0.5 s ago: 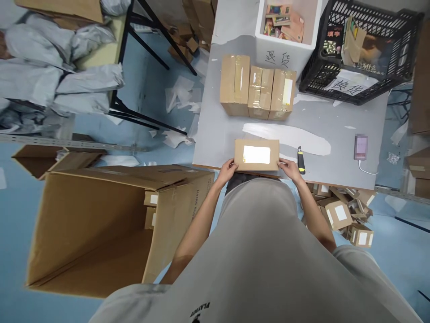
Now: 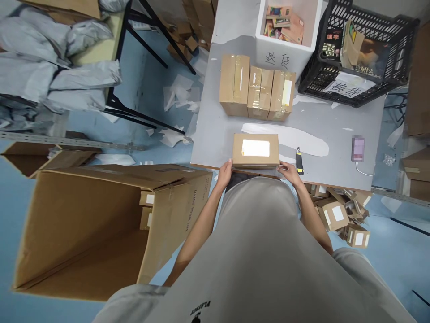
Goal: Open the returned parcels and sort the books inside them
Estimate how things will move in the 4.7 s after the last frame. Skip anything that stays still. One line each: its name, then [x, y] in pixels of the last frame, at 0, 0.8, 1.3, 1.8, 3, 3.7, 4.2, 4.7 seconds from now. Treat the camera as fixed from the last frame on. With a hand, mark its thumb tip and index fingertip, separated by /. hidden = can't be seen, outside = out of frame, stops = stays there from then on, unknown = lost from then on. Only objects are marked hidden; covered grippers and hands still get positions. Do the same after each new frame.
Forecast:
left hand: [231, 158]/[238, 162] [228, 160]/[231, 157] [236, 161]/[238, 157] [234, 155]/[236, 157] [243, 157]/[228, 149] [231, 157]/[235, 156] [232, 155]/[235, 155] [227, 155]/[231, 156]
right hand: [274, 168]/[273, 161] [279, 163]/[277, 158] [278, 160]/[275, 160] [281, 153]/[273, 159] [278, 155]/[274, 163] [274, 159]/[272, 157] [278, 153]/[274, 154] [277, 159]/[276, 155]

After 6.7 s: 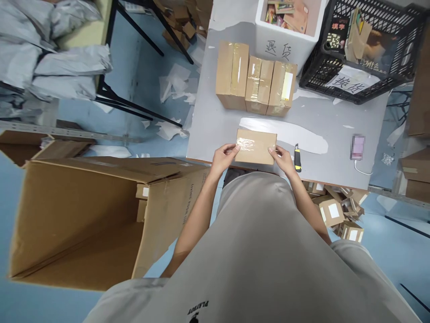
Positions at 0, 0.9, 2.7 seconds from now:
right hand: [269, 148]/[266, 146] [283, 150]/[281, 146] [275, 158]/[277, 156]

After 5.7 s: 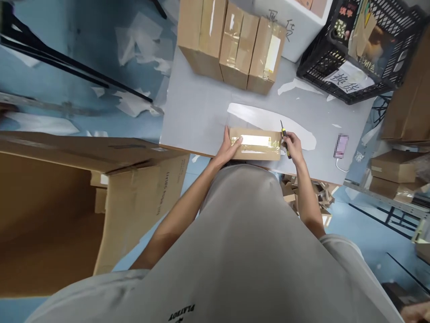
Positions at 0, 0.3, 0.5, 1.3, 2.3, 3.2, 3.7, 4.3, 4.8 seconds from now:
small taped cardboard parcel: [255, 144] [256, 144] [255, 143] [253, 141] [256, 144] [239, 141] [238, 142] [232, 138] [268, 143]
yellow and black utility knife: [285, 139] [284, 134] [259, 139] [246, 143] [279, 146] [267, 151] [291, 157] [267, 149] [296, 142]
left hand: [241, 138]/[226, 123] [244, 150]/[228, 123] [241, 152]/[235, 131] [240, 149]/[237, 132] [240, 151]/[237, 133] [229, 133]/[220, 123] [229, 133]/[220, 122] [208, 126]/[200, 121] [248, 137]/[244, 133]
right hand: [282, 135]/[283, 136] [280, 130]/[278, 130] [254, 142]/[252, 132] [247, 147]/[240, 142] [280, 150]/[269, 145] [272, 155]/[260, 148] [286, 158]/[286, 150] [258, 139]/[263, 147] [287, 140]/[290, 144]

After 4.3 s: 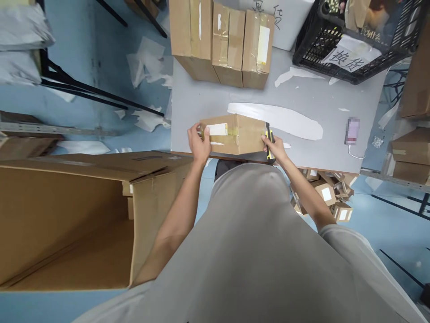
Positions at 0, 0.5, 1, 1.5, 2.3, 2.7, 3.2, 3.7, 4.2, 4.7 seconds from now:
small taped cardboard parcel: [234, 135] [271, 136] [266, 138] [267, 136] [266, 138] stops
yellow and black utility knife: [269, 142] [300, 130] [281, 139] [258, 149] [260, 159] [256, 155] [258, 160] [268, 165] [293, 151] [295, 145]
left hand: [210, 126]/[202, 122] [250, 132]/[247, 129] [248, 131]/[245, 131] [250, 132]/[246, 130] [250, 134]/[250, 130] [251, 134]/[252, 132] [250, 135]/[252, 132] [248, 131]/[248, 129] [251, 131]/[246, 121] [290, 142]/[287, 134]
right hand: [259, 132]/[266, 140] [289, 130]/[294, 133] [277, 142]/[277, 135] [259, 154]/[257, 145] [259, 163]/[260, 157] [255, 159]/[257, 149] [257, 163]/[261, 162] [268, 167]/[270, 160] [286, 149]/[286, 156] [294, 145]/[288, 146]

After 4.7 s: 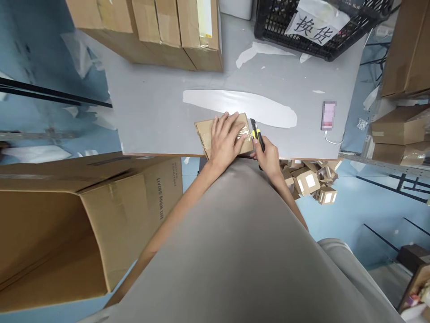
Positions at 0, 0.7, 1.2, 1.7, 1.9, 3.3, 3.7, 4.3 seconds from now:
small taped cardboard parcel: [223, 135] [223, 137] [223, 138] [225, 138] [225, 137] [221, 138] [217, 143] [253, 133]
yellow and black utility knife: [257, 138] [255, 139] [256, 141] [258, 153] [258, 153] [262, 147] [252, 136] [288, 135]
left hand: [248, 136]/[247, 126] [250, 135]/[248, 124] [250, 135]/[248, 125] [249, 138]/[248, 128] [247, 138]/[247, 127] [241, 139]/[239, 126] [203, 150]/[196, 131] [234, 138]/[228, 123]
right hand: [255, 139]/[252, 140] [252, 146]/[259, 131] [258, 150]/[260, 139] [264, 159]/[261, 155] [262, 161]/[262, 156] [261, 152]/[261, 144] [240, 128]/[245, 135] [278, 130]/[279, 135]

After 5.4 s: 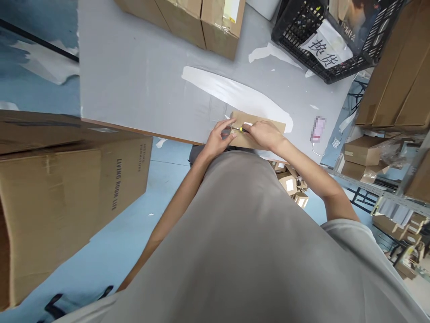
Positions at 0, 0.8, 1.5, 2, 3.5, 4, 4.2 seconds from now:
small taped cardboard parcel: [256, 130] [258, 131] [257, 130] [256, 131] [220, 123] [227, 120] [255, 125]
yellow and black utility knife: [243, 130] [248, 132] [243, 129] [257, 131] [281, 141] [266, 131] [288, 120]
left hand: [237, 134]/[235, 120] [236, 133]/[234, 119] [236, 134]/[233, 120] [235, 134]/[233, 120] [195, 112]/[187, 100] [195, 109]/[191, 104] [238, 125]/[234, 117]
right hand: [245, 132]/[246, 130] [257, 133]/[252, 130] [250, 132]/[245, 130] [263, 134]/[259, 133] [270, 138]/[274, 145] [253, 121]/[259, 131] [277, 122]/[279, 129]

